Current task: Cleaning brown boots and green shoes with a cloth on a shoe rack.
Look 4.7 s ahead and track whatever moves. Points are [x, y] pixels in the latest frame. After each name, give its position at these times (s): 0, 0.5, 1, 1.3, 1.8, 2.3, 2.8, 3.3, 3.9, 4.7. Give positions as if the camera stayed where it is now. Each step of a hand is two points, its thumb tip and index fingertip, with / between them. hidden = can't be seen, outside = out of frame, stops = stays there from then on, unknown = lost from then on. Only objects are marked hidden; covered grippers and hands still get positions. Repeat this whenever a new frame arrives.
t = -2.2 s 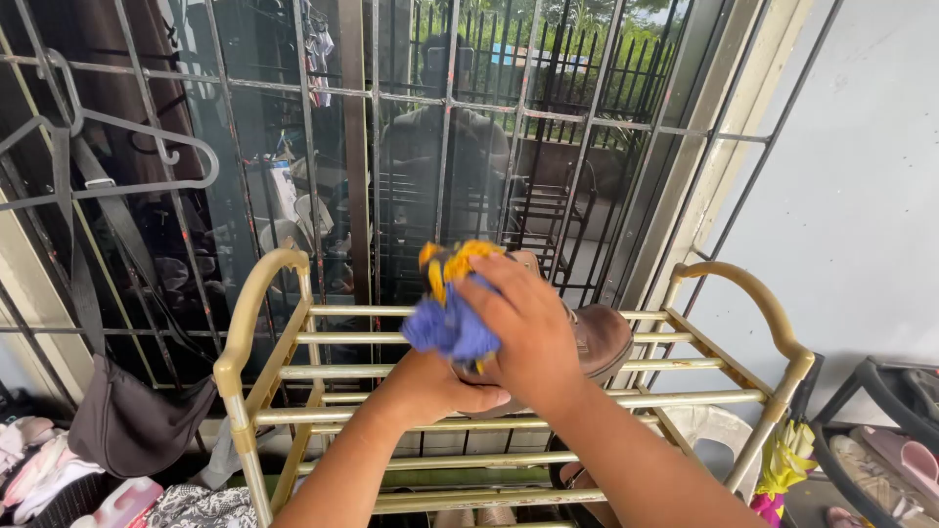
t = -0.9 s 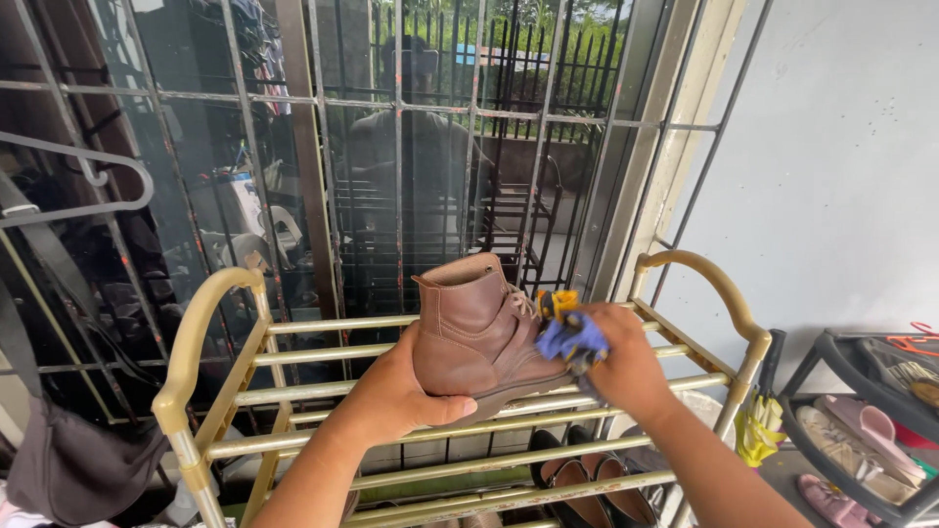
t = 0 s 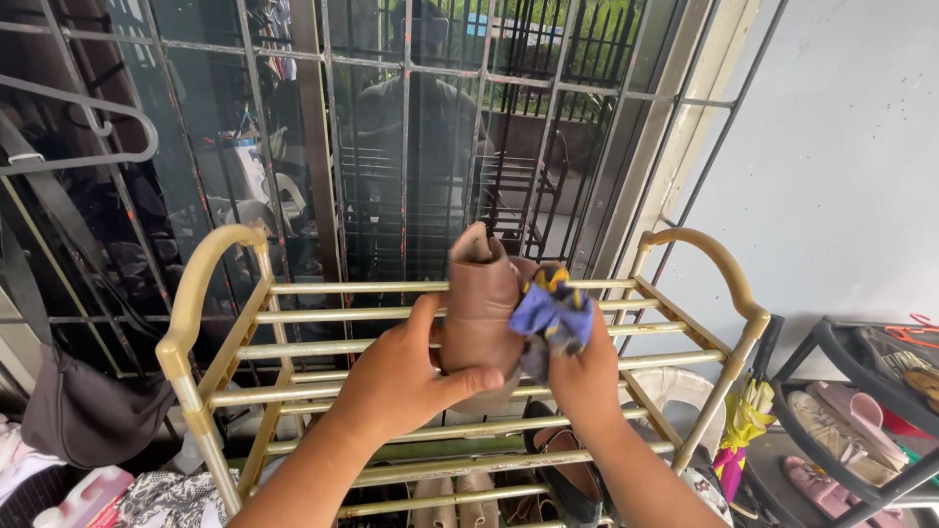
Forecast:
brown leather lace-up boot: [483, 315] [478, 341] [491, 325] [484, 304] [482, 324] [486, 307] [505, 316] [510, 333] [484, 334] [496, 327]
blue and yellow cloth: [552, 312] [515, 354] [591, 293] [528, 345] [538, 282] [518, 399] [594, 308] [577, 283] [553, 267] [585, 285]
left hand: [501, 383]/[454, 300] [468, 330]/[467, 241] [511, 316]/[462, 246] [477, 285]/[464, 253] [466, 278]/[448, 257] [477, 277]/[454, 263] [504, 370]/[484, 273] [507, 383]/[493, 284] [486, 389]/[488, 271] [479, 395]/[478, 303]
right hand: [550, 345]/[554, 303] [504, 384]/[524, 317] [583, 299]/[603, 250] [537, 404]/[545, 316] [553, 318]/[570, 250] [536, 443]/[546, 375] [603, 357]/[612, 280] [576, 334]/[581, 266] [572, 333]/[568, 254] [583, 315]/[593, 266]

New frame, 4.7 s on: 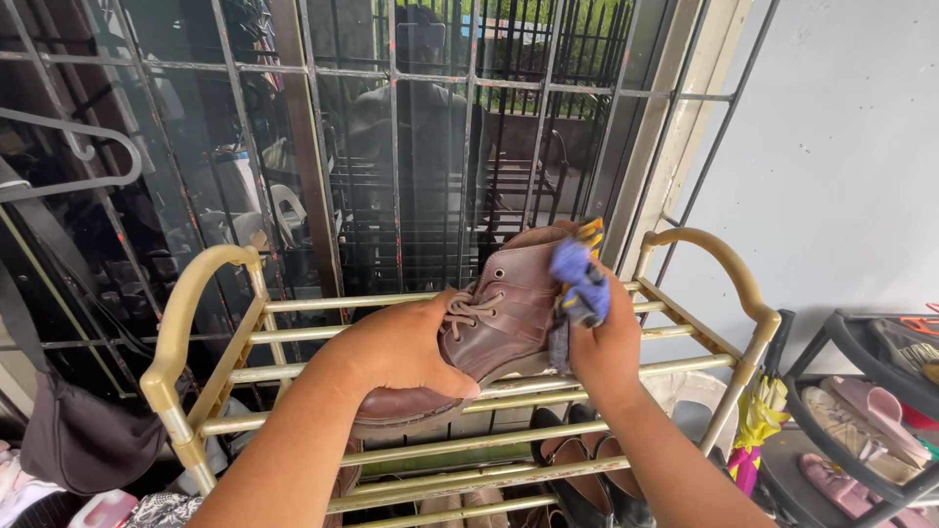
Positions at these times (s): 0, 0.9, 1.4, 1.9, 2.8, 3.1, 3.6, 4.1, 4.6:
brown leather lace-up boot: [487, 330] [481, 331] [482, 327] [493, 332] [480, 329] [462, 334] [489, 322] [484, 323] [474, 325]
blue and yellow cloth: [578, 283] [567, 321] [507, 387] [549, 382] [586, 271] [550, 307] [609, 324] [581, 301] [544, 302]
left hand: [471, 401]/[469, 305] [468, 395]/[472, 308] [469, 390]/[467, 303] [472, 391]/[475, 302] [413, 415]/[414, 323] [419, 412]/[414, 328] [420, 408]/[418, 322] [416, 410]/[417, 324] [415, 418]/[417, 327]
right hand: [577, 314]/[586, 263] [568, 351]/[587, 296] [542, 420]/[522, 381] [568, 429]/[564, 375] [596, 317]/[598, 264] [557, 331]/[587, 281] [630, 364]/[635, 315] [570, 294]/[611, 251] [535, 335]/[555, 285]

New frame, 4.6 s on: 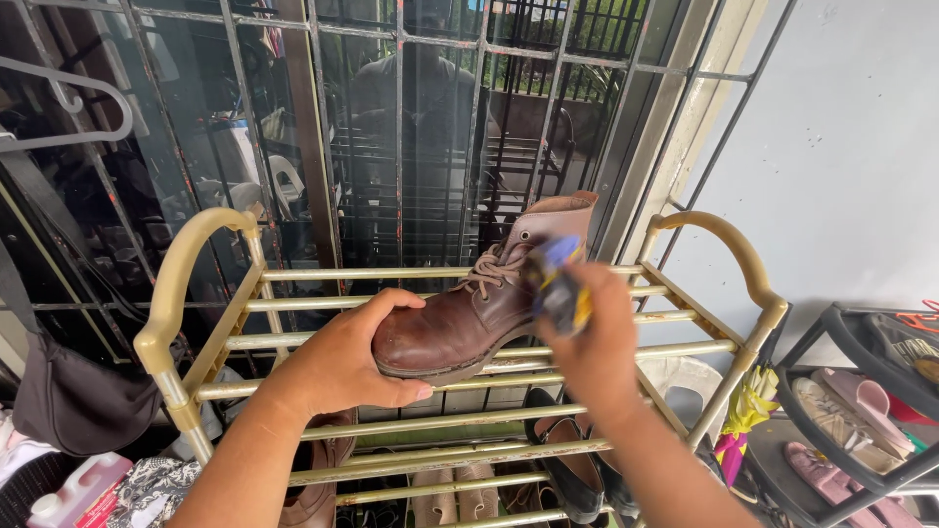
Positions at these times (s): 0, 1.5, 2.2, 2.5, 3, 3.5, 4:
brown leather lace-up boot: [484, 305] [495, 291] [488, 291] [492, 287] [490, 287] [500, 288] [487, 304]
blue and yellow cloth: [558, 283] [520, 356] [561, 320] [483, 365] [580, 319] [370, 397] [589, 288]
left hand: [422, 397]/[425, 305] [419, 386]/[421, 308] [418, 383]/[417, 308] [419, 386]/[413, 310] [414, 364]/[413, 307] [404, 318]/[414, 310] [411, 343]/[412, 317]
right hand: [546, 317]/[571, 266] [544, 401]/[517, 338] [580, 360]/[566, 302] [496, 393]/[485, 351] [577, 357]/[597, 313] [396, 437]/[368, 373] [599, 320]/[624, 274]

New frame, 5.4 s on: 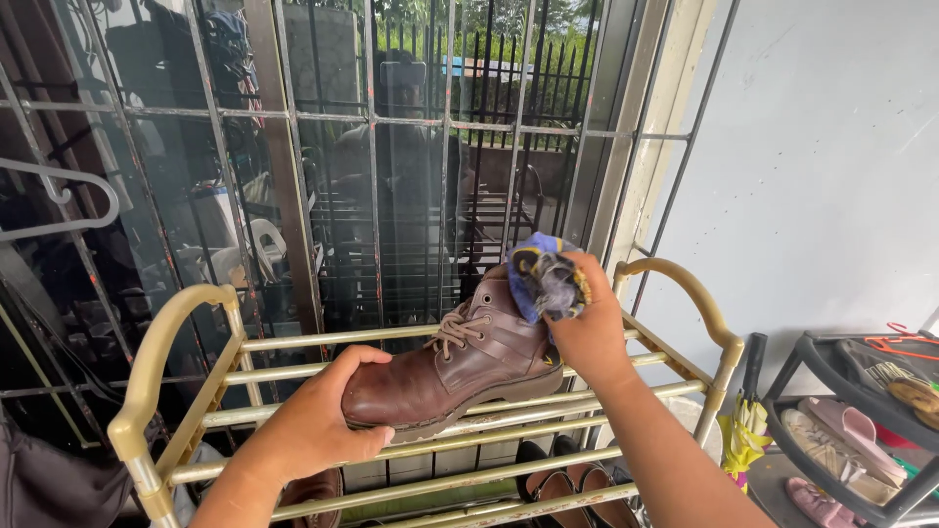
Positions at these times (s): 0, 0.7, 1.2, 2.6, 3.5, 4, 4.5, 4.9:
brown leather lace-up boot: [462, 359] [463, 355] [461, 349] [473, 323] [475, 349] [477, 345] [523, 338] [526, 340]
blue and yellow cloth: [544, 279] [558, 286] [512, 383] [392, 431] [592, 316] [594, 322] [618, 311] [608, 305]
left hand: [388, 441]/[388, 359] [402, 448]/[390, 361] [399, 447]/[388, 365] [401, 484]/[403, 385] [382, 458]/[411, 363] [397, 452]/[403, 360] [447, 363]/[427, 363] [489, 411]/[445, 355]
right hand: [538, 310]/[547, 267] [560, 323]/[573, 274] [549, 413]/[530, 365] [399, 452]/[402, 405] [597, 310]/[602, 300] [581, 324]/[570, 305] [605, 305]/[601, 291] [602, 303]/[594, 292]

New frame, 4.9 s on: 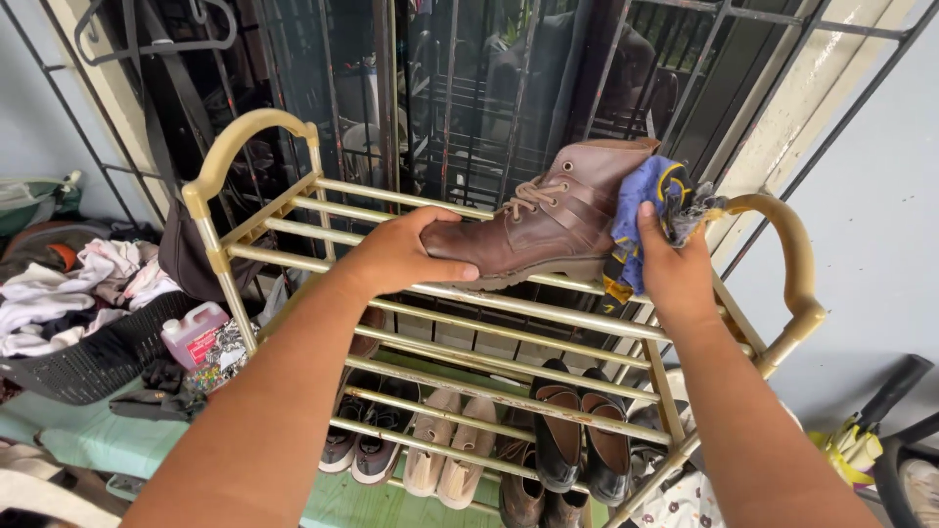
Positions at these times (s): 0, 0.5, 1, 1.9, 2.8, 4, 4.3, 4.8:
brown leather lace-up boot: [540, 227] [561, 202] [543, 210] [545, 195] [530, 211] [537, 190] [520, 233] [543, 220]
blue and yellow cloth: [654, 217] [515, 258] [593, 237] [538, 220] [585, 326] [531, 252] [581, 212] [637, 175]
left hand: [470, 279]/[456, 221] [473, 247]/[453, 223] [474, 250]/[456, 224] [543, 319]/[525, 252] [534, 327]/[518, 241] [517, 305]/[472, 255] [462, 287]/[464, 229] [538, 258]/[499, 193]
right hand: [644, 210]/[646, 201] [550, 292]/[532, 251] [608, 262]/[613, 223] [552, 251]/[557, 210] [584, 364]/[607, 321] [539, 281]/[543, 237] [605, 232]/[611, 186] [626, 173]/[618, 164]

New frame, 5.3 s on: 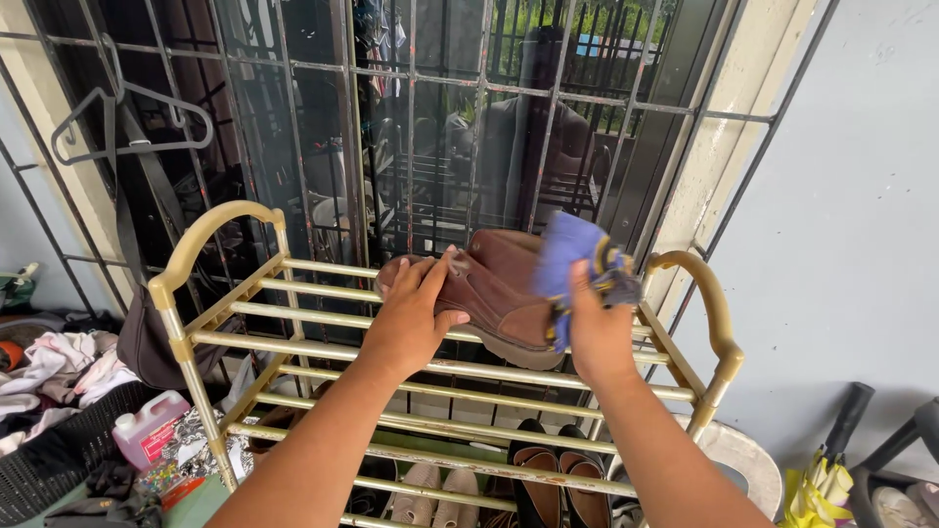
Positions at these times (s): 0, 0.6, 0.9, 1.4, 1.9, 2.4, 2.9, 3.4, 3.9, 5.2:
brown leather lace-up boot: [491, 293] [466, 272] [403, 315] outside outside outside [328, 505] [328, 478] [323, 453] [333, 445]
blue and yellow cloth: [581, 268] [548, 283] [497, 337] [388, 433] outside outside [355, 492] outside outside outside
brown leather lace-up boot: [286, 425] [286, 425] [286, 425] [286, 425] [286, 425] [286, 425] [286, 425] [279, 454] [283, 445] [290, 438]
left hand: [471, 319]/[451, 250] [530, 308]/[423, 237] [427, 361]/[367, 280] outside/[183, 513] outside outside outside/[241, 495] [284, 509]/[226, 465] [276, 503]/[237, 471] [289, 480]/[250, 455]
right hand: [582, 265]/[582, 255] [532, 291]/[534, 269] [478, 354]/[497, 313] [392, 448]/[403, 404] outside outside [331, 518]/[357, 483] outside/[362, 497] [277, 521]/[352, 454] [295, 511]/[357, 449]

